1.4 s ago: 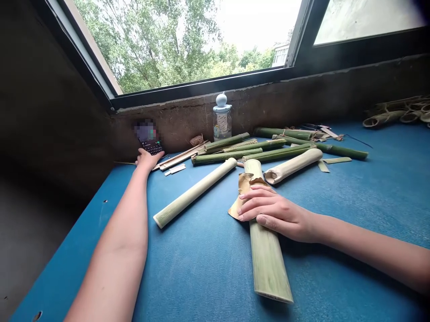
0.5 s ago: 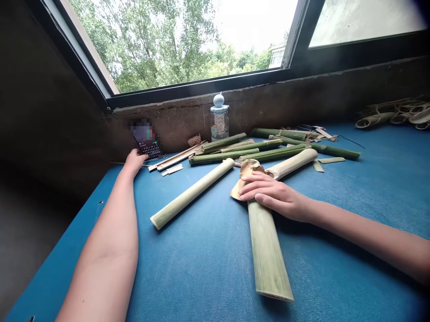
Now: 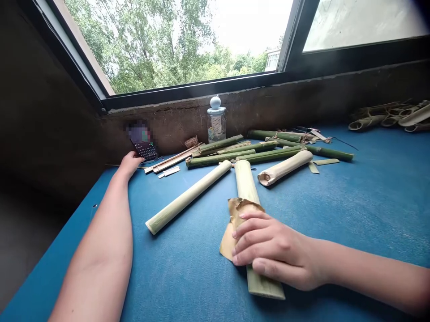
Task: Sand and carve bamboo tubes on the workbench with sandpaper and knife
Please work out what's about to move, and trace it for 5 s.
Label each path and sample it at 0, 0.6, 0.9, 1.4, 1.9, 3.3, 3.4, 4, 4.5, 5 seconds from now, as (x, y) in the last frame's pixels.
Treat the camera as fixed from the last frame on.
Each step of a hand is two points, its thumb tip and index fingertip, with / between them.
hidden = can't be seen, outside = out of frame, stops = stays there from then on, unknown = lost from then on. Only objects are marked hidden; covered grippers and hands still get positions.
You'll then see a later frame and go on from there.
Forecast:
tan sandpaper sheet: (238, 227) (241, 197) (234, 243) (237, 217) (241, 196) (245, 186) (244, 210) (241, 212) (241, 195) (237, 214)
wide pale green bamboo tube: (255, 228) (258, 224) (248, 221) (251, 222) (256, 226) (265, 226) (261, 225) (258, 224) (260, 224) (255, 224)
right hand: (255, 256)/(236, 258) (251, 220)/(236, 226) (258, 268)/(235, 269) (256, 246)/(235, 246) (254, 217)/(236, 219) (257, 211)/(241, 214) (257, 229)/(242, 234) (256, 236)/(243, 243) (255, 223)/(238, 224) (257, 244)/(236, 243)

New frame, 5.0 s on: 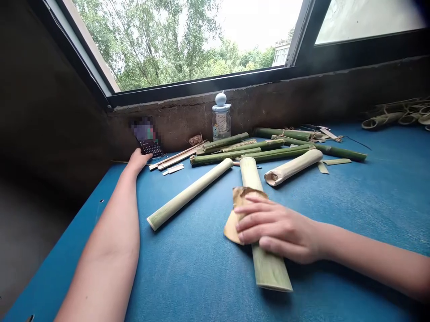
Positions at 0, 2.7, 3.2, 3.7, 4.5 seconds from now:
tan sandpaper sheet: (242, 214) (238, 268) (238, 249) (238, 234) (237, 257)
wide pale green bamboo tube: (260, 224) (253, 226) (252, 216) (253, 214) (253, 221)
left hand: (151, 151)/(148, 150) (156, 140)/(150, 138) unknown
right hand: (262, 245)/(240, 242) outside (266, 310)/(238, 292) (262, 283)/(235, 272) (266, 277)/(240, 271)

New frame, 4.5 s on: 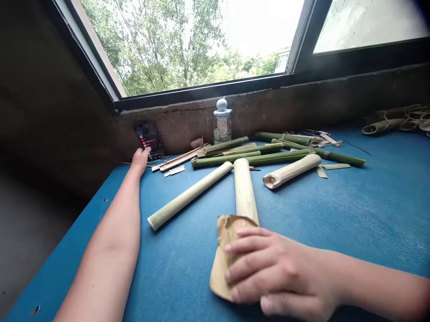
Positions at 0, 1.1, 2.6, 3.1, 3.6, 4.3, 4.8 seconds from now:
tan sandpaper sheet: (232, 254) (235, 221) (240, 194) (243, 196) (214, 251) (234, 219) (236, 207)
wide pale green bamboo tube: (248, 220) (252, 220) (261, 224) (264, 224) (238, 227) (238, 248) (236, 247)
right hand: (258, 273)/(234, 267) (254, 230)/(237, 229) (250, 207)/(240, 213) (253, 216)/(242, 223) (241, 265)/(218, 262) (239, 304)/(220, 243) (246, 242)/(224, 230)

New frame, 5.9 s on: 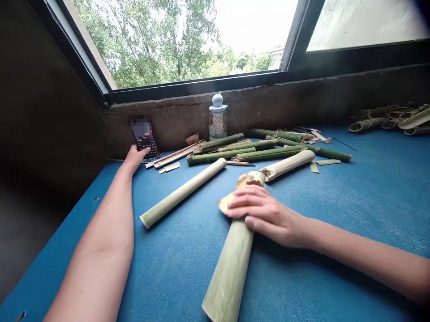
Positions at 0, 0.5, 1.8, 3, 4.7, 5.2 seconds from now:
tan sandpaper sheet: (240, 195) (232, 223) (239, 194) (241, 191) (239, 203) (246, 186)
wide pale green bamboo tube: (239, 240) (241, 240) (242, 232) (242, 231) (246, 235) (246, 235)
right hand: (246, 232)/(226, 223) (248, 268)/(221, 254) (245, 219)/(228, 216) (245, 217)/(229, 214) (248, 233)/(228, 226) (248, 213)/(231, 209)

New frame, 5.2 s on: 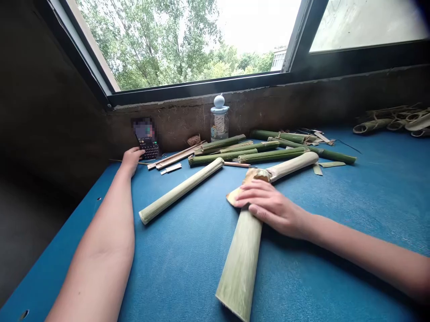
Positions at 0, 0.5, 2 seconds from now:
tan sandpaper sheet: (247, 188) (242, 195) (251, 174)
right hand: (250, 215)/(233, 211) (250, 225)/(231, 221) (255, 198)/(239, 196)

